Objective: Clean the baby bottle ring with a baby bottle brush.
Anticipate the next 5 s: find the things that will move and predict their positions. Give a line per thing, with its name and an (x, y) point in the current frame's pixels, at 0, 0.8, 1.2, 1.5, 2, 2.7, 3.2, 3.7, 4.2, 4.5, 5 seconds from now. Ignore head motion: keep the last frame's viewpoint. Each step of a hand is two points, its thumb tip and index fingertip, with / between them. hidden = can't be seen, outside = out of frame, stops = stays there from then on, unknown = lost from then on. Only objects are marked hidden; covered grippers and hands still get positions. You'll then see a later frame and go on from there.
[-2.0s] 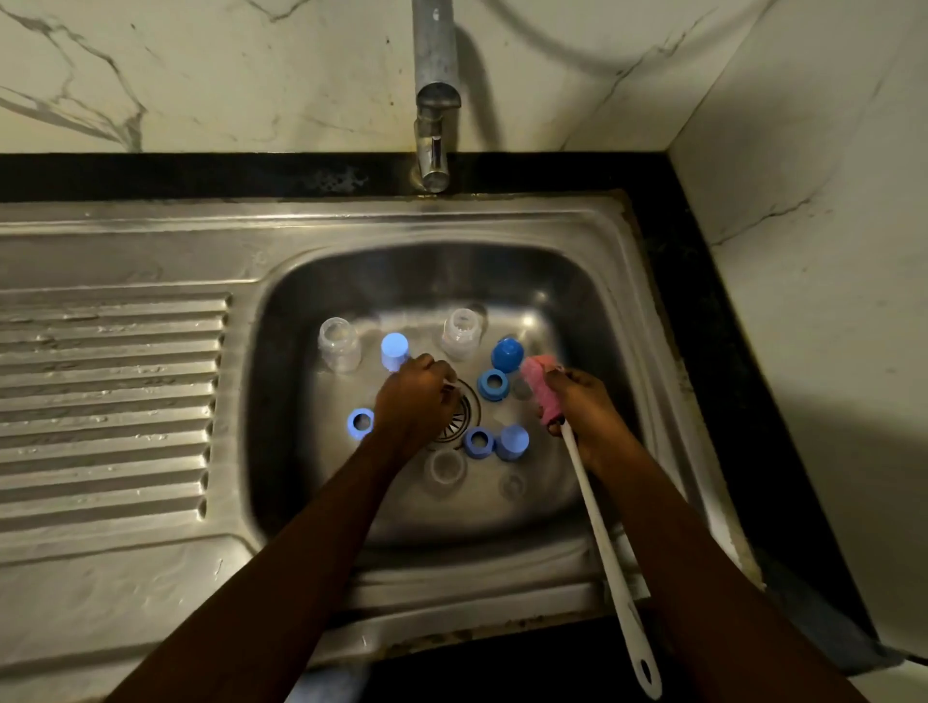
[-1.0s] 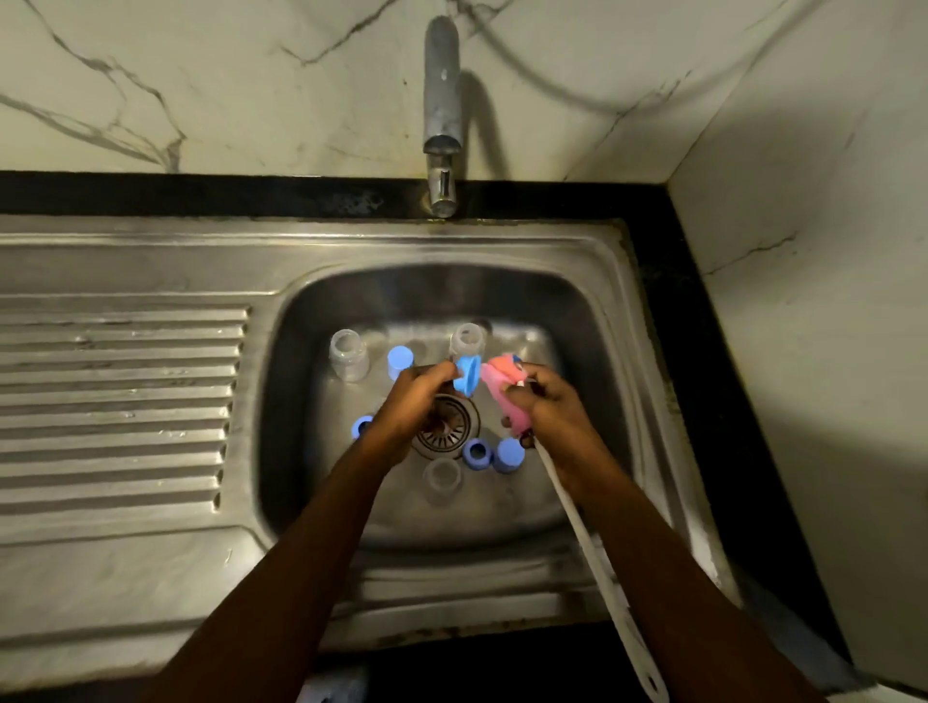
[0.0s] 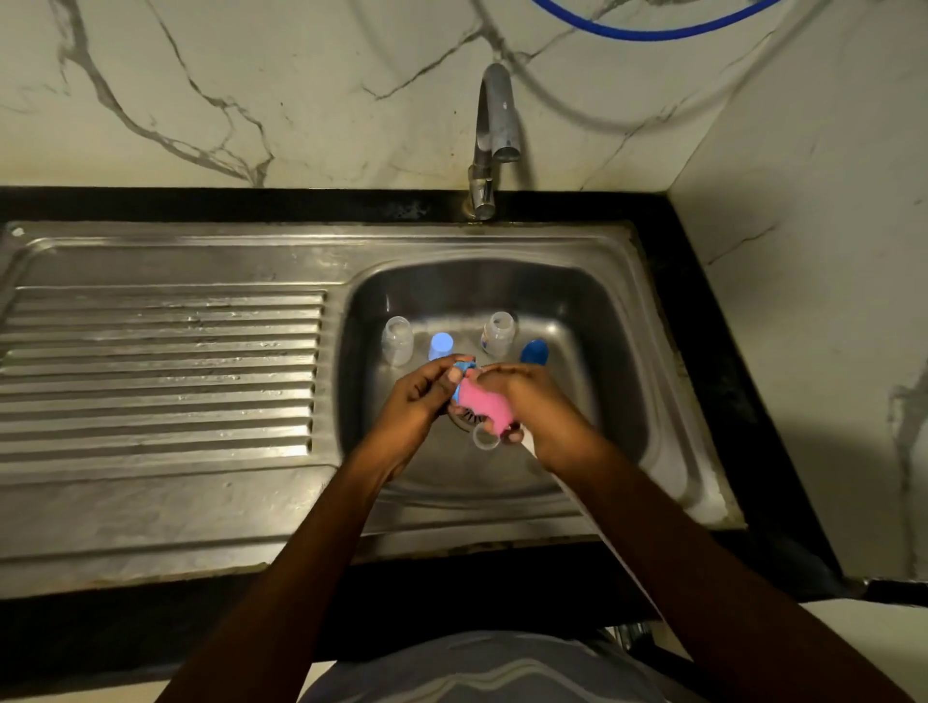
bottle brush with pink sponge head and white handle: (489, 404) (506, 394) (507, 388) (493, 385) (497, 401) (513, 378) (522, 371) (522, 380) (516, 381) (523, 396) (527, 376)
teal-blue bottle ring: (461, 380) (470, 374) (470, 368) (462, 379) (475, 367) (487, 355) (480, 368) (483, 359) (477, 364) (487, 376) (482, 357)
left hand: (456, 370)/(474, 363) (470, 378)/(476, 360) (471, 387)/(471, 354) (455, 361)/(467, 343) (477, 378)/(482, 348) (483, 349)/(491, 330) (475, 354)/(479, 324) (482, 370)/(488, 339) (477, 366)/(484, 340) (485, 401)/(489, 356) (479, 367)/(486, 342)
right hand: (471, 377)/(462, 381) (482, 374)/(478, 385) (483, 362)/(478, 376) (477, 375)/(468, 369) (486, 366)/(478, 373) (501, 374)/(488, 370) (492, 370)/(484, 367) (494, 352)/(480, 356) (494, 376)/(483, 373) (501, 368)/(489, 371) (498, 366)/(487, 363)

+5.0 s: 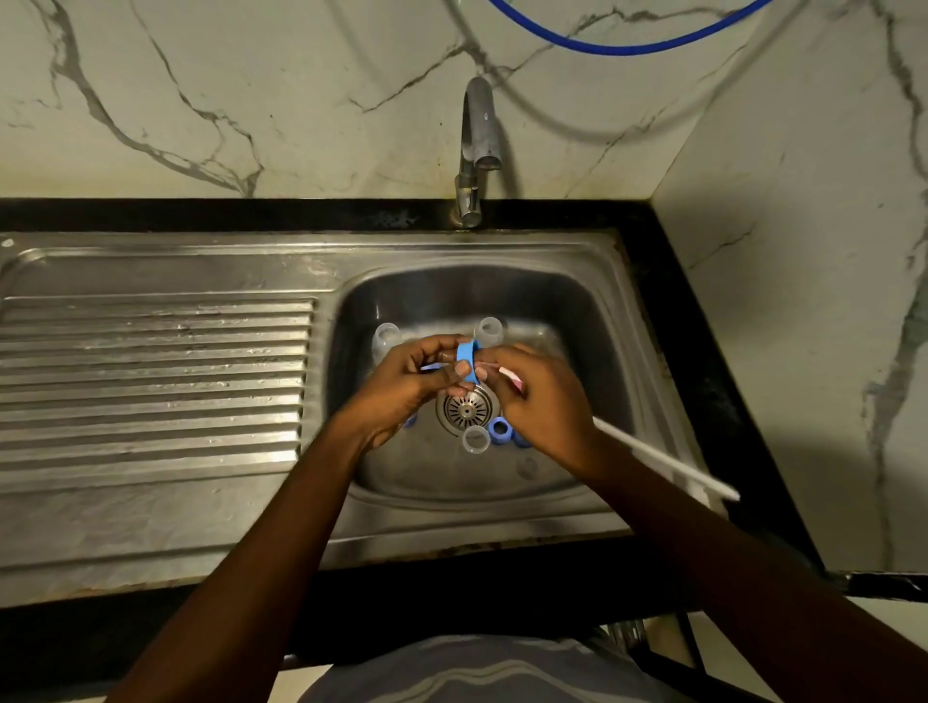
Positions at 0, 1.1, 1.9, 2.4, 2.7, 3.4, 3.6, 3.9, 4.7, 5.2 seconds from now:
bottle brush with pink sponge head and white handle: (512, 378) (488, 345) (467, 341) (499, 349) (492, 334) (484, 337) (476, 343) (495, 345) (480, 353) (481, 346)
teal-blue bottle ring: (465, 359) (460, 356) (466, 367) (476, 365) (479, 376) (478, 365) (465, 361) (479, 367) stops
left hand: (465, 370)/(472, 346) (454, 351)/(469, 348) (467, 357)/(471, 362) (458, 360)/(475, 361) (474, 367)/(484, 383) (479, 370)/(482, 366) (480, 365)/(482, 362) (471, 373)/(483, 370) (475, 371)/(478, 386) (471, 375)/(481, 383)
right hand: (483, 368)/(472, 366) (476, 351)/(478, 330) (483, 357)/(478, 348) (482, 342)/(486, 347) (489, 345)/(487, 344) (499, 348)/(495, 342) (494, 352)/(488, 341) (485, 339)/(475, 341) (493, 359)/(472, 335) (499, 363)/(476, 335)

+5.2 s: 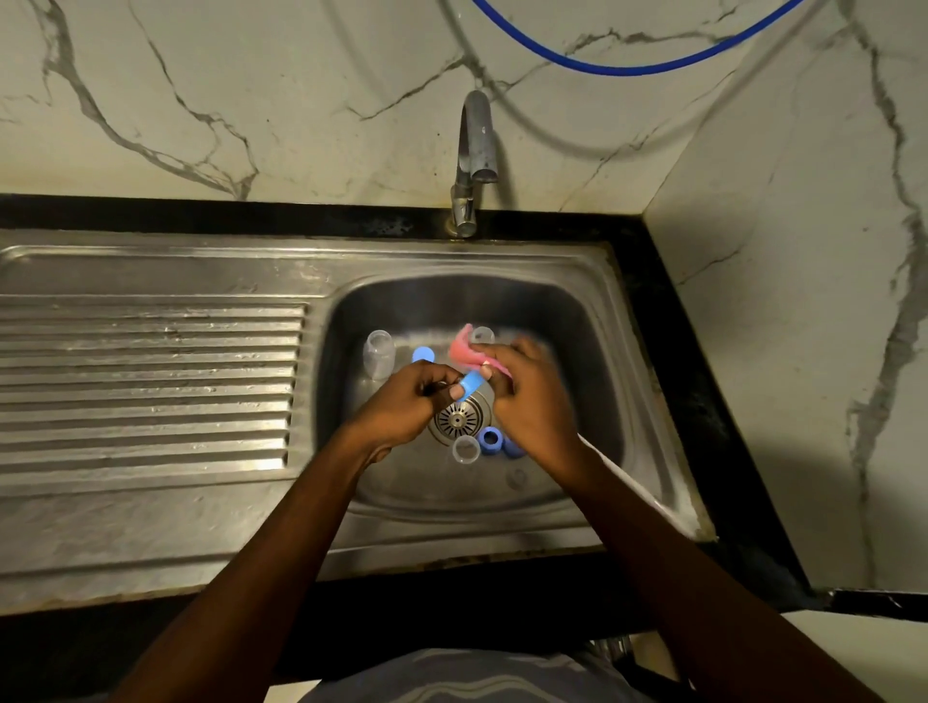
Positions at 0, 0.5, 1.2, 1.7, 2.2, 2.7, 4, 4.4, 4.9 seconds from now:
bottle brush with pink sponge head and white handle: (474, 357) (491, 352) (487, 358) (486, 345) (488, 340) (473, 351) (490, 344) (493, 329) (484, 341)
teal-blue bottle ring: (470, 384) (478, 380) (476, 382) (474, 376) (473, 368) (468, 374) (482, 368) stops
left hand: (463, 386)/(472, 393) (471, 388)/(479, 385) (472, 377)/(477, 387) (464, 373)/(475, 373) (475, 374)/(484, 374) (467, 382)/(472, 378) (468, 369)/(480, 366) (478, 356)/(486, 362) (471, 376)/(478, 366)
right hand: (491, 374)/(469, 346) (492, 356)/(483, 341) (495, 366)/(492, 351) (493, 358)/(490, 351) (487, 346)/(485, 343) (491, 365)/(484, 353) (504, 353)/(495, 344) (498, 344)/(499, 330) (496, 350)/(489, 342)

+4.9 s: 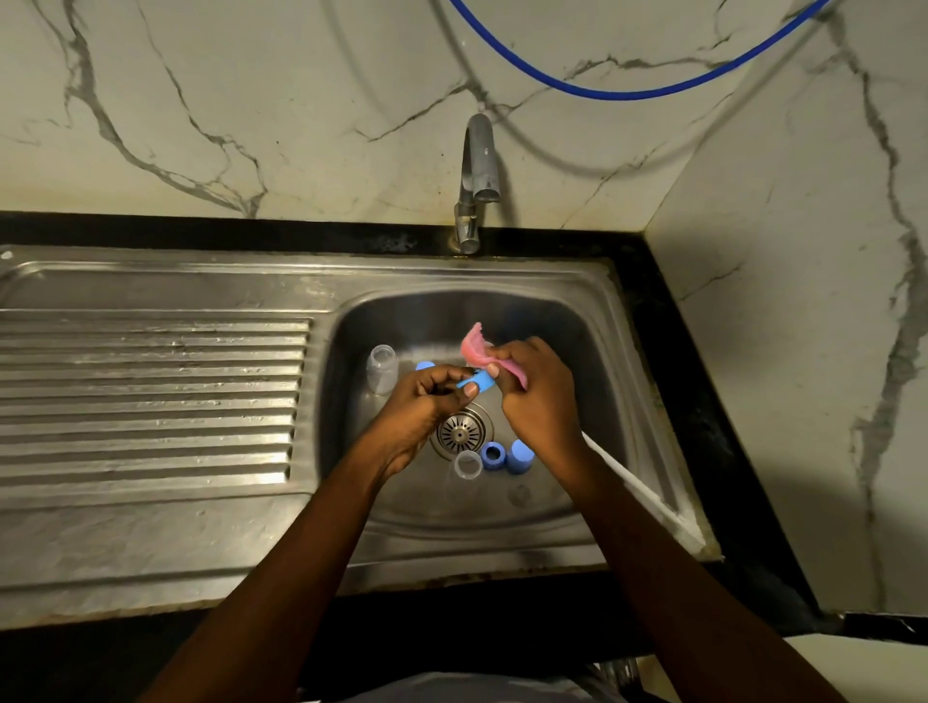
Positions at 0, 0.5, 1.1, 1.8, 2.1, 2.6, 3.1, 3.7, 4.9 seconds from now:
bottle brush with pink sponge head and white handle: (486, 357) (503, 347) (496, 346) (500, 344) (487, 346) (494, 333) (496, 336) (501, 346) (454, 390)
teal-blue bottle ring: (478, 383) (491, 371) (487, 367) (487, 367) (478, 369) (483, 360) (489, 362) (488, 376) (450, 403)
left hand: (473, 391)/(480, 381) (491, 370)/(494, 371) (492, 375)/(494, 373) (487, 370)/(497, 369) (485, 373)/(494, 367) (485, 369)/(487, 360) (484, 362)/(488, 350) (477, 375)/(484, 352) (431, 356)/(476, 379)
right hand: (497, 366)/(490, 357) (511, 361)/(511, 351) (507, 356)/(503, 351) (505, 358)/(508, 345) (502, 356)/(496, 346) (507, 344)/(504, 335) (506, 348)/(509, 339) (511, 358)/(505, 339) (463, 399)/(438, 377)

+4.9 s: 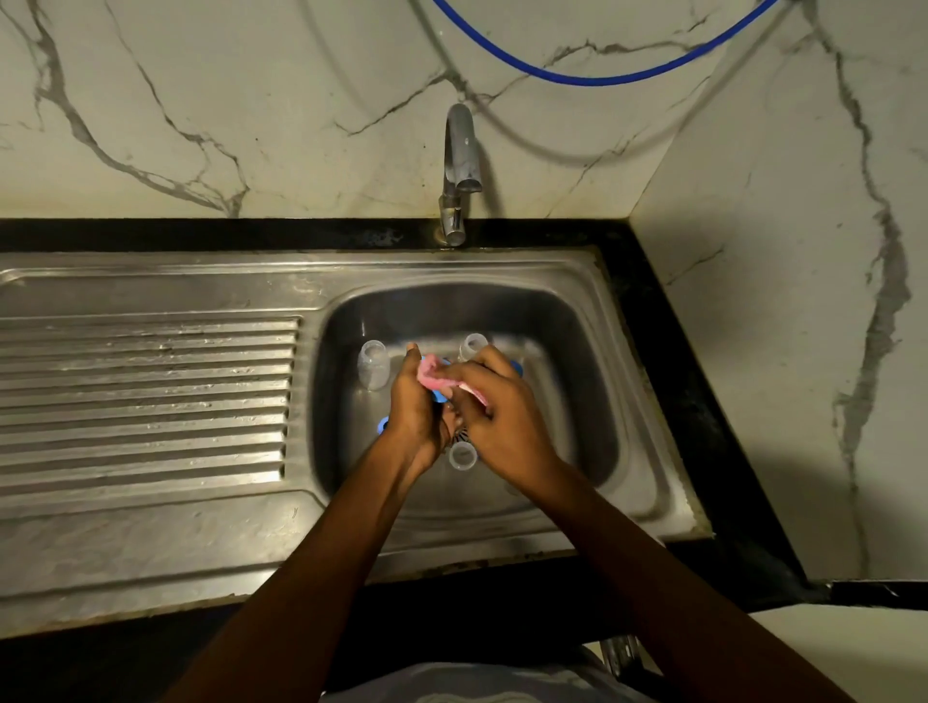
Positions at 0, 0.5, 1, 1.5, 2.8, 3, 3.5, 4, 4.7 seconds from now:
bottle brush with pink sponge head and white handle: (444, 381) (448, 377) (461, 376) (509, 383) (546, 393) (546, 394) (549, 393) (550, 401) (510, 398)
teal-blue bottle ring: (441, 394) (445, 393) (455, 391) (448, 385) (490, 397) (486, 400) (494, 415) stops
periwinkle-blue bottle ring: (486, 445) (486, 445) (486, 445) (486, 445) (486, 445) (486, 445) (486, 445) (485, 442) (480, 384)
left hand: (421, 349)/(466, 370) (433, 345)/(475, 368) (437, 342)/(481, 370) (421, 339)/(464, 385) (506, 397)/(492, 383) (500, 399)/(488, 387) (490, 401)/(484, 395) (489, 444)/(483, 430) (477, 386)/(491, 378)
right hand: (454, 389)/(427, 369) (454, 389)/(430, 367) (472, 385)/(448, 371) (503, 385)/(495, 379) (549, 379)/(539, 400) (547, 378)/(536, 396) (547, 373)/(537, 390) (553, 382)/(541, 392) (501, 377)/(502, 389)

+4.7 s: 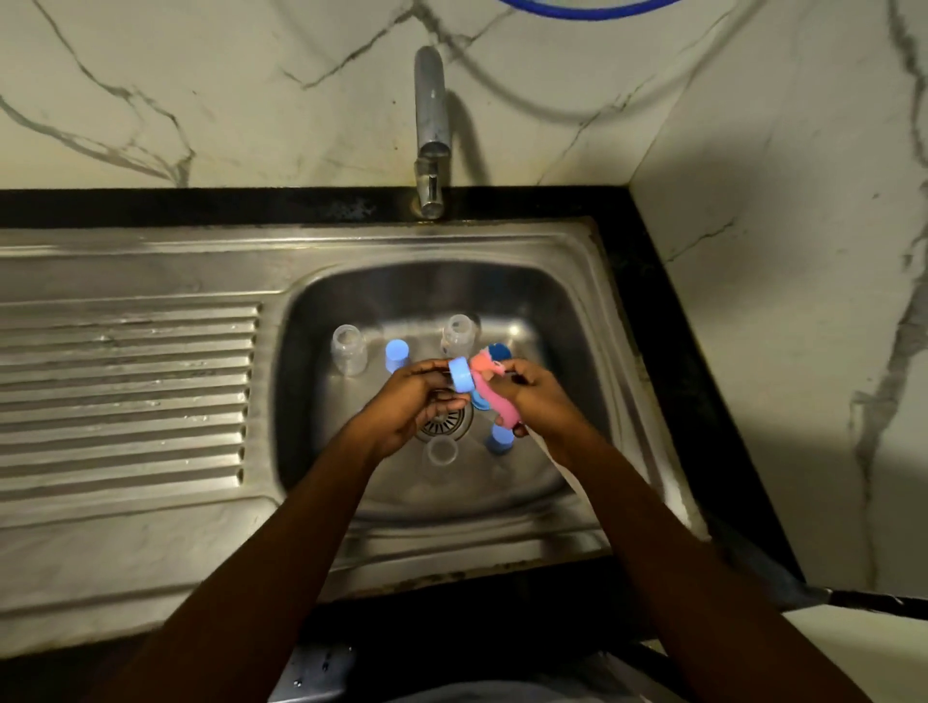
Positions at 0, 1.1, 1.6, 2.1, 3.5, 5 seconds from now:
bottle brush with pink sponge head and white handle: (493, 391) (453, 426) (445, 433) (455, 438) (442, 403) (463, 404)
periwinkle-blue bottle ring: (461, 375) (422, 400) (416, 398) (429, 407) (411, 394) (429, 385)
left hand: (458, 378)/(473, 368) (410, 387)/(436, 383) (402, 386)/(428, 382) (414, 407)/(426, 388) (401, 386)/(416, 392) (415, 382)/(429, 361)
right hand: (483, 369)/(485, 380) (433, 395)/(420, 409) (425, 397)/(417, 403) (434, 401)/(427, 406) (420, 405)/(408, 393) (447, 394)/(434, 390)

